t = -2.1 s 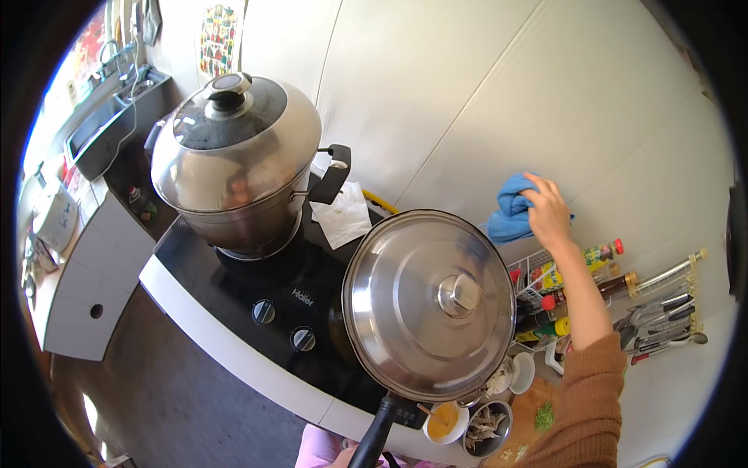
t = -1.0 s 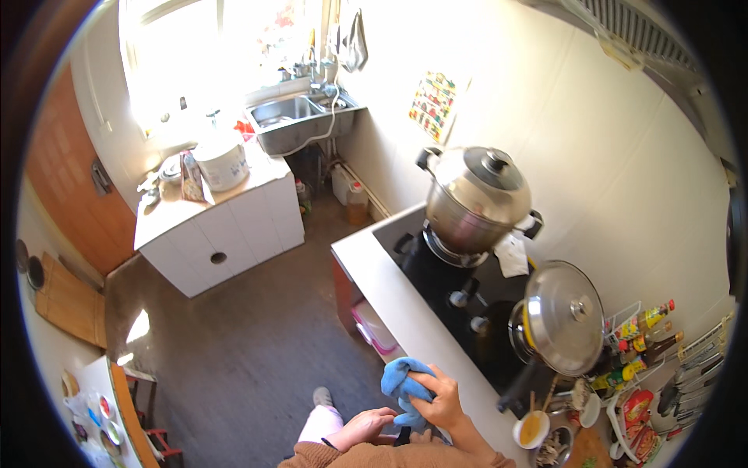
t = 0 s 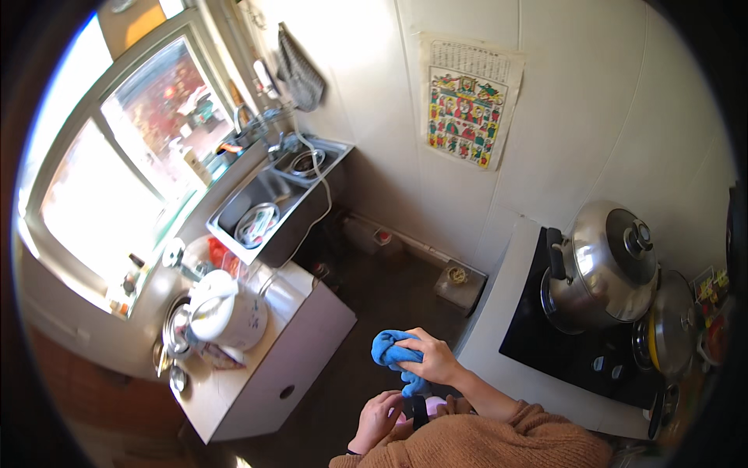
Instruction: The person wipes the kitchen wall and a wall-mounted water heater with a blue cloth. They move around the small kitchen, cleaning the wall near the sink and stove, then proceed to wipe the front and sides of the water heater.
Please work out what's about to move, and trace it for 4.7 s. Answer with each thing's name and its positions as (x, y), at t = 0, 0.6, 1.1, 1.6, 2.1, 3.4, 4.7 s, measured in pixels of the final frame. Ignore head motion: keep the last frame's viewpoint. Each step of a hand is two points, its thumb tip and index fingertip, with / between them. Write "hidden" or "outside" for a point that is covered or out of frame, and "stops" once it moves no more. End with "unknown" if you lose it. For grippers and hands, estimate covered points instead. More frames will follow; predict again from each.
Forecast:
blue cloth: (395, 355) (450, 276) (540, 124) (549, 129) (492, 200) (559, 112) (600, 192)
left hand: (404, 409)/(405, 401) (389, 310)/(397, 305) (424, 249)/(432, 243) (437, 228)/(445, 223) (430, 222)/(438, 219) (417, 155)/(428, 137) (399, 74)/(373, 39)
right hand: (399, 363)/(397, 346) (464, 264)/(469, 261) (542, 119)/(558, 117) (535, 135)/(539, 122) (491, 206)/(497, 194) (535, 112)/(551, 109) (603, 186)/(612, 194)

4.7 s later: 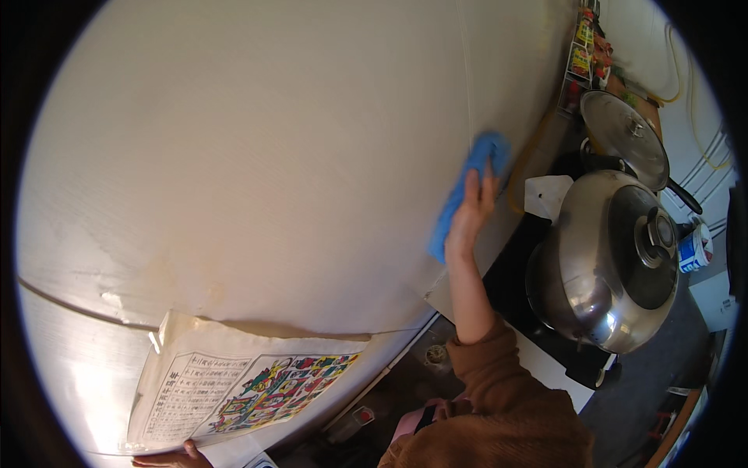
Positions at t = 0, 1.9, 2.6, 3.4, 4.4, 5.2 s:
blue cloth: (473, 181) outside (460, 242) (421, 197) hidden hidden
right hand: (472, 174)/(479, 159) outside (468, 224)/(474, 213) (396, 220)/(416, 182) unknown

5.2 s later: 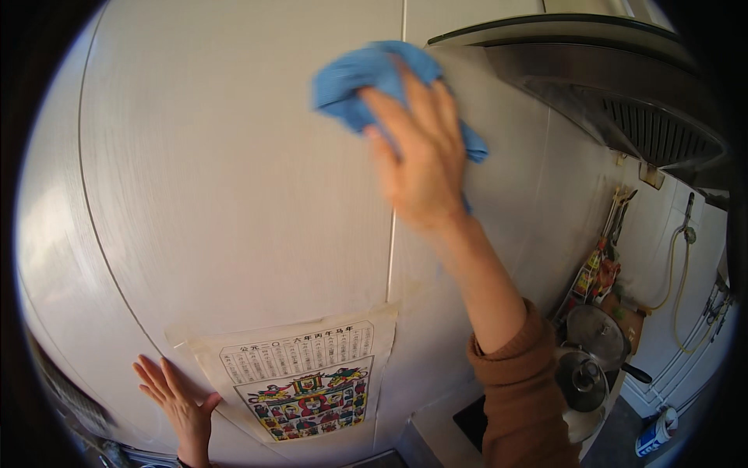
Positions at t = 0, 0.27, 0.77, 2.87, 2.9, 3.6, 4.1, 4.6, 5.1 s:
blue cloth: (386, 94) (292, 146) (310, 66) (107, 336) (120, 350) (67, 188) (84, 170) (87, 207) (86, 214)
right hand: (378, 133)/(370, 97) (308, 200)/(289, 181) (303, 105)/(290, 68) (115, 364)/(108, 351) (125, 374)/(118, 361) (74, 204)/(59, 199) (93, 193)/(76, 183) (94, 214)/(76, 205) (94, 214)/(75, 211)

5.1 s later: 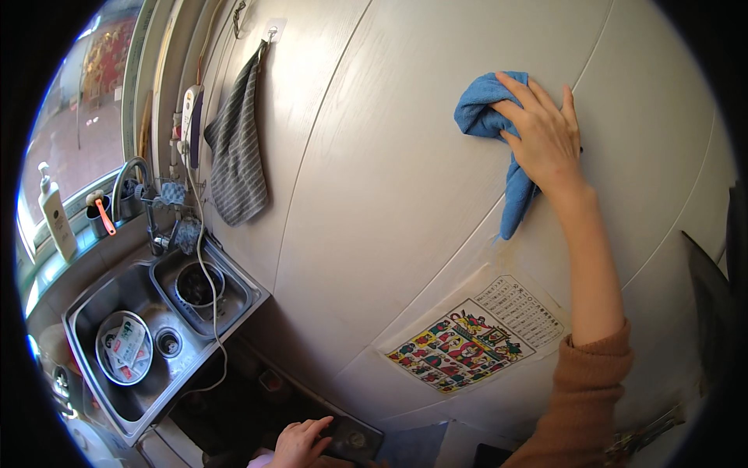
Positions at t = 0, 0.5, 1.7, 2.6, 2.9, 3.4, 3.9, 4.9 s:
blue cloth: (503, 121) (535, 102) (355, 172) (289, 183) (294, 275) (522, 21) (318, 2) outside
left hand: (327, 440)/(330, 418) (332, 450)/(337, 427) (300, 439)/(302, 417) (288, 436)/(287, 415) (269, 447)/(264, 427) (277, 432)/(277, 411) (262, 415)/(259, 393) (266, 407)/(263, 386)
right hand: (509, 129)/(495, 108) (536, 93)/(530, 70) (357, 171)/(359, 170) (271, 190)/(272, 180) (287, 281)/(288, 277) (519, 1)/outside outside outside

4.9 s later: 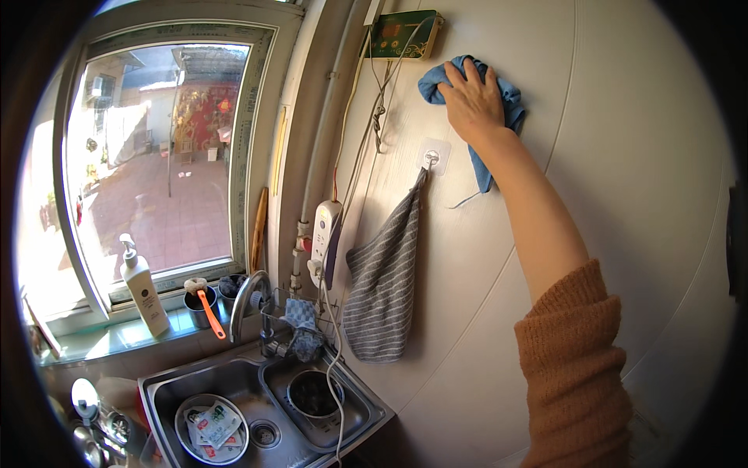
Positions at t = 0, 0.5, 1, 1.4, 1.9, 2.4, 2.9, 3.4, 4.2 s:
blue cloth: (473, 101) (605, 146) (581, 205) (427, 349) (357, 347) (387, 376) (385, 383) (485, 395) (555, 362)
left hand: outside outside outside outside outside outside outside outside/(455, 457) (562, 371)/(569, 343)
right hand: (454, 95)/(448, 88) (609, 117)/(604, 95) (579, 188)/(577, 165) (407, 358)/(406, 352) (353, 349)/(350, 345) (377, 386)/(378, 383) (376, 391)/(375, 386) (482, 405)/(482, 401) outside/(562, 464)

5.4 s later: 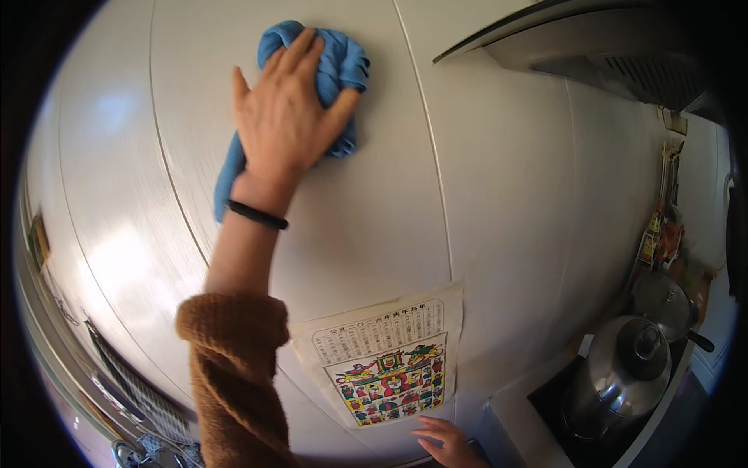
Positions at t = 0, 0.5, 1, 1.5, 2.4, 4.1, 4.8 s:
blue cloth: (310, 88) (353, 118) (363, 142) (353, 115) (185, 329) (182, 244) (501, 243)
left hand: (341, 86)/(321, 39) (386, 124)/(367, 73) (397, 149)/(379, 97) (376, 139)/(368, 74) (213, 333)/(161, 308) (193, 254)/(179, 221) (524, 245)/(544, 226)
right hand: (419, 441)/(416, 433) (425, 450)/(421, 442) (421, 450)/(418, 442) (418, 460)/(414, 452) (482, 369)/(506, 339) (459, 384)/(487, 345) (452, 404)/(468, 369)

